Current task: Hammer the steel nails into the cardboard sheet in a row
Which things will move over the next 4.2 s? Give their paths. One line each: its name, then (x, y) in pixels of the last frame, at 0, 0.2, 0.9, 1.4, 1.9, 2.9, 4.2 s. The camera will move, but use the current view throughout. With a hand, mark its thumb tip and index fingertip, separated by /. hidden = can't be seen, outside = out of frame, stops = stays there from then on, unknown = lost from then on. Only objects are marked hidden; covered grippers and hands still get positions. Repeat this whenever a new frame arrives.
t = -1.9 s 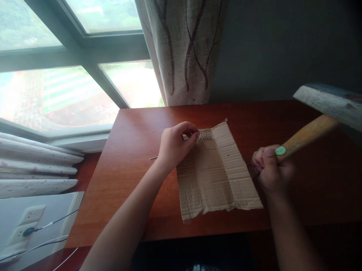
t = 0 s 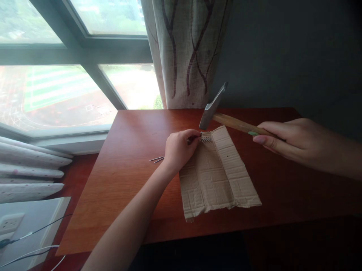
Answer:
hammer with wooden handle: (232, 123) (229, 128) (230, 128) (242, 129) (243, 130) (239, 135) (238, 133)
left hand: (198, 138)/(201, 138) (198, 138)/(201, 138) (198, 138)/(201, 138) (191, 143)/(188, 136) (184, 146)/(178, 132) (212, 178)/(216, 167) (211, 178)/(215, 167)
right hand: (253, 139)/(264, 147) (248, 141)/(259, 148) (248, 143)/(258, 150) (260, 145)/(268, 153) (259, 147)/(273, 156) (255, 151)/(260, 157) (252, 153)/(268, 162)

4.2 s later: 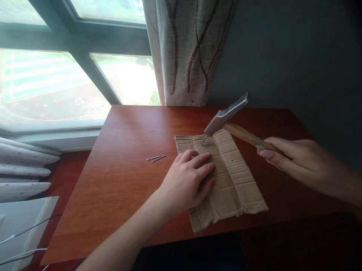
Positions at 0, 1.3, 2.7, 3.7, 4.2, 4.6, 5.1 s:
hammer with wooden handle: (241, 133) (237, 130) (233, 139) (230, 141) (228, 145) (254, 137) (293, 125)
left hand: (213, 179)/(216, 168) (212, 179)/(216, 168) (212, 179)/(216, 167) (212, 179)/(216, 168) (212, 178)/(216, 168) (209, 175)/(215, 167) (155, 155)/(156, 153)
right hand: (257, 155)/(270, 163) (256, 149)/(266, 157) (251, 154)/(259, 163) (246, 156)/(250, 162) (245, 159)/(249, 164) unknown

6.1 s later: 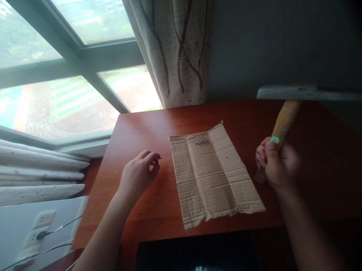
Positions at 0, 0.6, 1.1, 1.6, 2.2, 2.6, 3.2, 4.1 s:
hammer with wooden handle: (286, 119) (285, 118) (285, 117) (284, 117) (266, 120) (227, 137) (223, 126) (221, 130)
steel nail: (158, 159) (189, 137) (190, 138) (191, 138) (192, 140) stops
left hand: (156, 160)/(160, 159) (190, 138)/(192, 138) (191, 139)/(192, 140) stops
right hand: (267, 141)/(262, 147) (267, 140)/(263, 147) (269, 140)/(262, 147) (267, 141)/(262, 147) (259, 142)/(254, 147) (248, 153)/(258, 161) (244, 146)/(255, 154) (240, 146)/(252, 154)

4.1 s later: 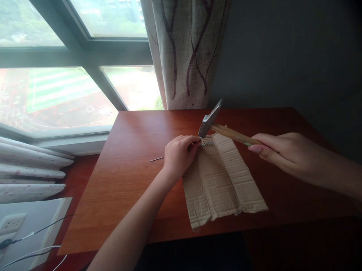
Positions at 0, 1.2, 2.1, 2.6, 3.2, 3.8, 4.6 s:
hammer with wooden handle: (230, 133) (230, 136) (231, 138) (228, 141) stops
left hand: (198, 143)/(199, 142) (198, 144)/(200, 143) (211, 173)/(211, 170) stops
right hand: (249, 148)/(257, 157) (250, 152)/(256, 160) (247, 155)/(262, 166) (245, 156)/(261, 167) (242, 158)/(256, 167) (243, 157)/(255, 167) (243, 157)/(251, 166)

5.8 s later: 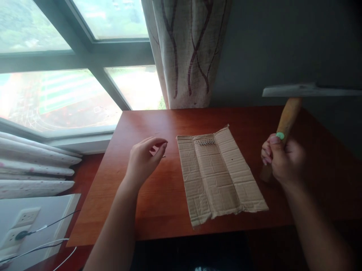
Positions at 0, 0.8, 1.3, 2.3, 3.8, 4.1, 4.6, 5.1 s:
hammer with wooden handle: (288, 119) (304, 128) (299, 128) (295, 126) (231, 137) (226, 134) stops
steel nail: (162, 157) (160, 156) (182, 136) (196, 140) stops
left hand: (165, 146)/(167, 146) (157, 159)/(157, 161) (186, 140)/(183, 139) (196, 142)/(196, 143) stops
right hand: (270, 137)/(269, 146) (282, 143)/(274, 153) (276, 145)/(270, 152) (273, 145)/(268, 152) (253, 151)/(254, 156) (246, 148)/(252, 154) (247, 150)/(253, 157) (244, 150)/(254, 158)

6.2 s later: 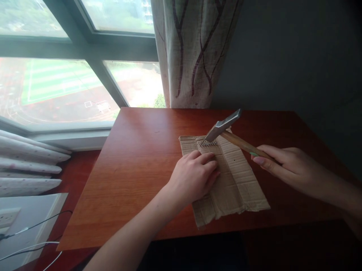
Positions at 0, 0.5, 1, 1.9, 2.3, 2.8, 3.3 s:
hammer with wooden handle: (236, 141) (232, 140) (230, 140) (227, 142) (225, 143) (227, 142) (278, 129)
right hand: (251, 159)/(263, 169) (247, 157)/(256, 166) (244, 156)/(256, 166) unknown

